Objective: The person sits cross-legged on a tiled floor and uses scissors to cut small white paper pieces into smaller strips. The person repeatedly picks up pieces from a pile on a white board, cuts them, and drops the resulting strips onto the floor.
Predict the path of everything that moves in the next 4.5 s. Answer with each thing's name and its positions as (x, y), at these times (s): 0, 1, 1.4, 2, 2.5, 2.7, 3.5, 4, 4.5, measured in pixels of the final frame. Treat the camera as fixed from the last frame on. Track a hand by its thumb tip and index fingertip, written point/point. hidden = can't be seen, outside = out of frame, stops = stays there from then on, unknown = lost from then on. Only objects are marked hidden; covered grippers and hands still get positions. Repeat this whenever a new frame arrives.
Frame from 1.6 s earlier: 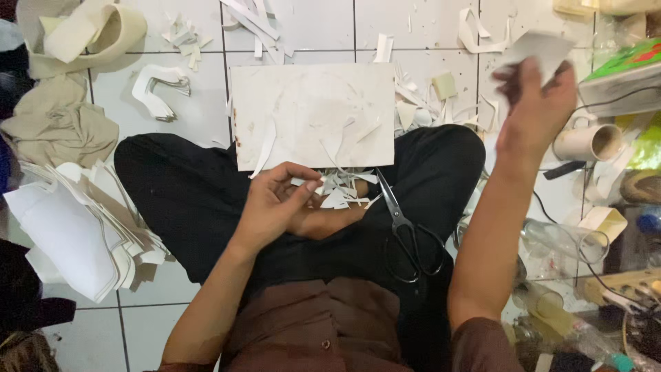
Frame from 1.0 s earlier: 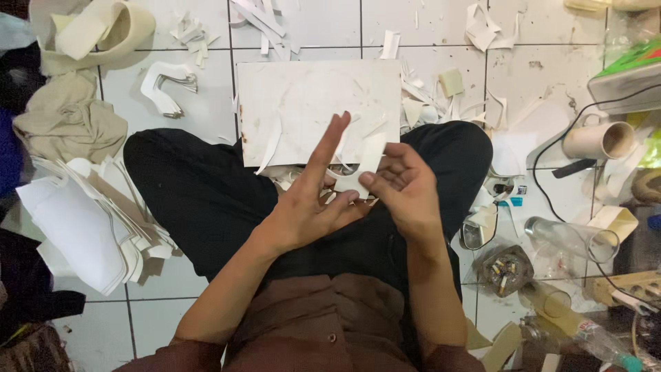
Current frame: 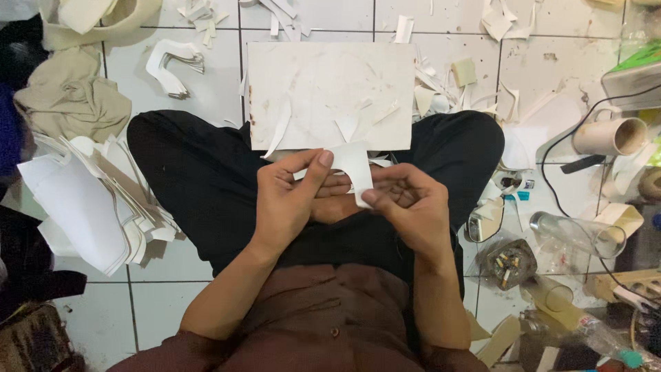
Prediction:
notched white paper piece: (351, 165) (392, 139) (511, 25) stops
bunch of white paper scraps: (355, 164) (355, 164) (346, 171) (329, 185) (333, 179) (328, 190) (339, 180) (293, 172) (311, 170)
angular white paper piece: hidden hidden hidden hidden hidden hidden hidden (315, 176) (339, 172)
left hand: (337, 157)/(340, 158) (334, 145)/(328, 128) (336, 192)/(317, 159) (326, 185)/(322, 172) (317, 182)/(316, 181) (312, 186)/(309, 186) (309, 167)/(312, 158) (265, 136)/(350, 142) (316, 162)/(353, 160)
right hand: (365, 195)/(373, 177) (397, 144)/(397, 139) (474, 51)/(471, 47) (347, 198)/(332, 165) (363, 171)/(364, 164) (396, 154)/(394, 153) (387, 181)/(391, 171) (368, 170)/(388, 152) (347, 176)/(351, 170)

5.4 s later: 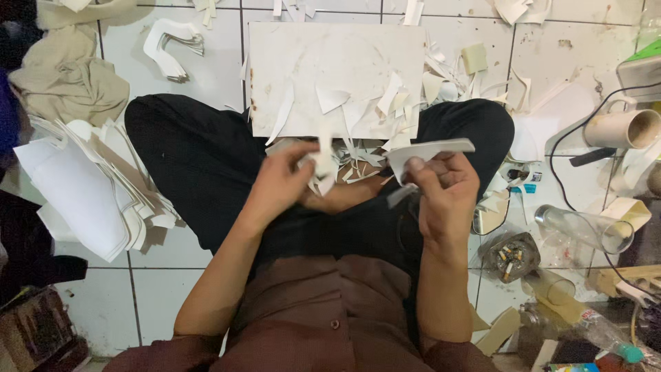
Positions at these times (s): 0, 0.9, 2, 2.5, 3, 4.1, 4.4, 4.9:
black scissors: (409, 205) (416, 203) (372, 200) (373, 196) (371, 198) (364, 209) (365, 207) (414, 164)
bunch of white paper scraps: (326, 165) (353, 167) stops
angular white paper piece: (418, 155) (348, 122) (371, 118) (372, 123) (373, 129) (347, 143) (346, 142) (345, 202)
left hand: (313, 161)/(320, 144) (336, 138)/(330, 127) (355, 147)/(353, 117) (358, 152)/(358, 123) (360, 155)/(355, 118) (337, 151)/(344, 151) (339, 147)/(346, 148) (352, 219)/(354, 177)
right hand: (416, 163)/(426, 155) (411, 235)/(428, 230) (356, 252)/(352, 220) (360, 254)/(356, 222) (354, 257)/(356, 234) (358, 259)/(358, 232) (355, 252)/(361, 234) (351, 214)/(360, 193)

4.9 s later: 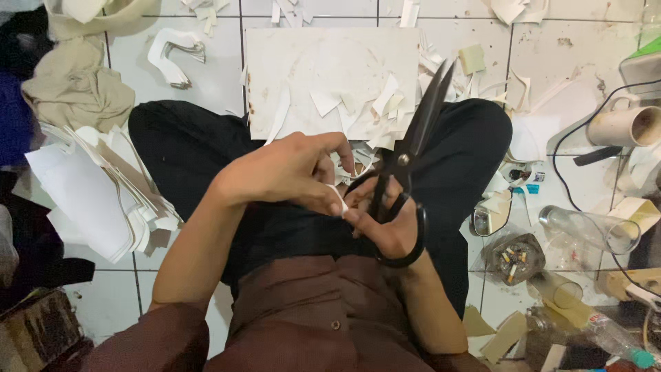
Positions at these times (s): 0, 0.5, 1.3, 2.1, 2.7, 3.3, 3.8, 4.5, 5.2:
black scissors: (403, 160) (428, 137) (355, 183) (362, 198) (364, 198) (382, 225) stops
angular white paper piece: (339, 199) (349, 142) (340, 123) (333, 133) (332, 133) (362, 184) (466, 108) (337, 127) (267, 54)
left hand: (344, 216)/(347, 175) (346, 150)/(347, 136) (343, 139)/(336, 113) (312, 147)/(328, 134) (311, 142)/(328, 134) (356, 186)/(353, 173) (334, 162)/(337, 155) (342, 143)/(334, 128) (264, 53)/(255, 76)
right hand: (346, 212)/(355, 192) (373, 161)/(367, 167) (344, 231)/(344, 215) (357, 240)/(359, 228) (359, 236)/(369, 231) (381, 253)/(400, 223) (479, 114)/(477, 105) (345, 129)/(350, 121) (386, 130)/(390, 126)

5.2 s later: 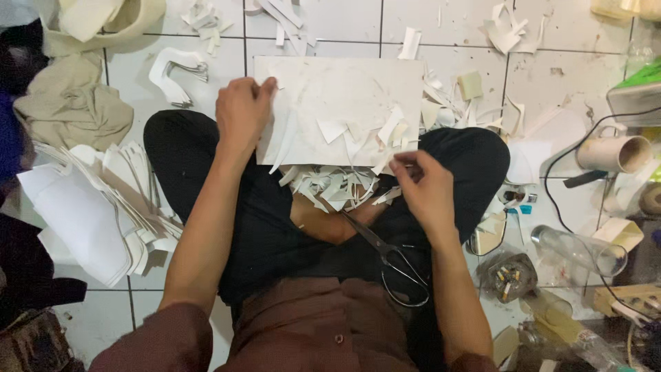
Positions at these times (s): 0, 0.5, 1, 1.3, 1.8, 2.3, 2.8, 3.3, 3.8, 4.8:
black scissors: (382, 248) (382, 248) (382, 248) (385, 248) (370, 244) (375, 220) (384, 217) (434, 144) (356, 208) (362, 213)
long curved white paper piece: (283, 145) (298, 143) (304, 160) (287, 163) (342, 176) (378, 177) (393, 179) (392, 169) (370, 148) (383, 163)
left hand: (271, 81)/(260, 102) (303, 148)/(295, 141) (305, 147)/(300, 142) (295, 135)/(297, 129) (340, 145)/(330, 138) (374, 157)/(364, 155) (377, 163)/(366, 138) (368, 184)/(365, 157) (353, 157)/(346, 125) (360, 165)/(354, 121)
right hand: (392, 162)/(396, 157) (335, 134)/(336, 119) (367, 129)/(380, 114) (395, 283)/(415, 261) (362, 284)/(361, 260) (362, 262)/(359, 242) (368, 244)/(363, 245) (372, 180)/(392, 175) (352, 250)/(347, 236) (355, 259)/(354, 253)

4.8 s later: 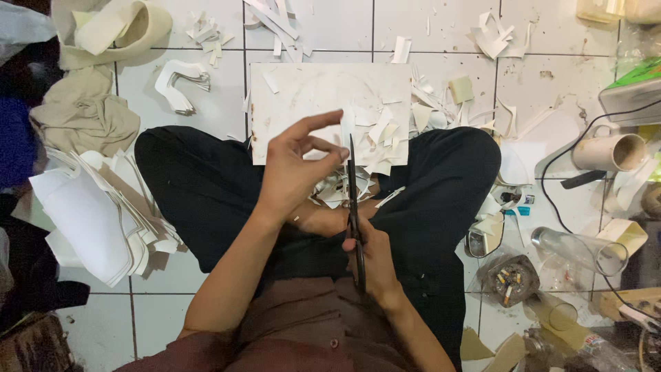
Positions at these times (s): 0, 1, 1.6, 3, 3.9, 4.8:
black scissors: (353, 207) (355, 199) (365, 206) (366, 213) stops
long curved white paper piece: (347, 129) (351, 158) (329, 164) (358, 145) (347, 148) (348, 149)
left hand: (346, 154)/(338, 113) (353, 161)/(346, 129) (339, 151)/(337, 130) (347, 145)/(349, 135) (327, 130)/(346, 135) (344, 151)/(347, 142)
right hand: (343, 245)/(345, 244) (341, 236)/(343, 236) (346, 229)/(350, 240) (360, 244)/(358, 239) (350, 236)/(357, 244) (349, 235)/(355, 245)

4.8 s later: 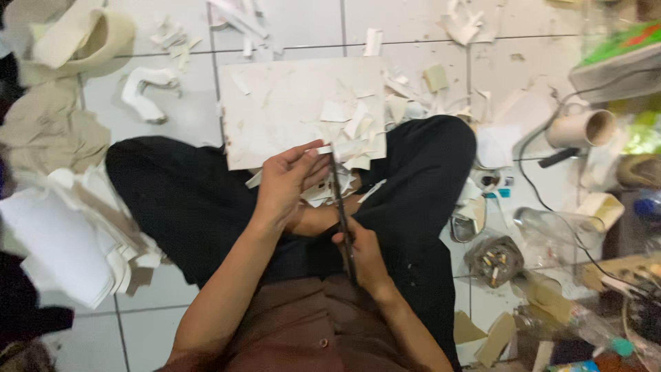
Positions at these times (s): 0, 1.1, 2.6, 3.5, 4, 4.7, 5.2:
black scissors: (342, 212) (357, 199) (384, 195) (391, 139) (383, 147) (394, 140) (324, 212)
long curved white paper piece: (321, 150) (233, 104) (234, 90) stops
wide white paper scrap: hidden (295, 141) (317, 139) (331, 168) (286, 148) (337, 163) (310, 134)
left hand: (318, 152)/(321, 143) (235, 97)/(236, 99) (317, 115)/(313, 119) (333, 187)/(329, 160) (297, 158)/(282, 132) (321, 182)/(314, 160) (301, 159)/(286, 129)
right hand: (330, 236)/(338, 245) (355, 211)/(349, 230) (387, 211)/(363, 224) (339, 182)/(357, 172) (346, 182)/(363, 168) (335, 180)/(352, 166) (317, 263)/(313, 231)

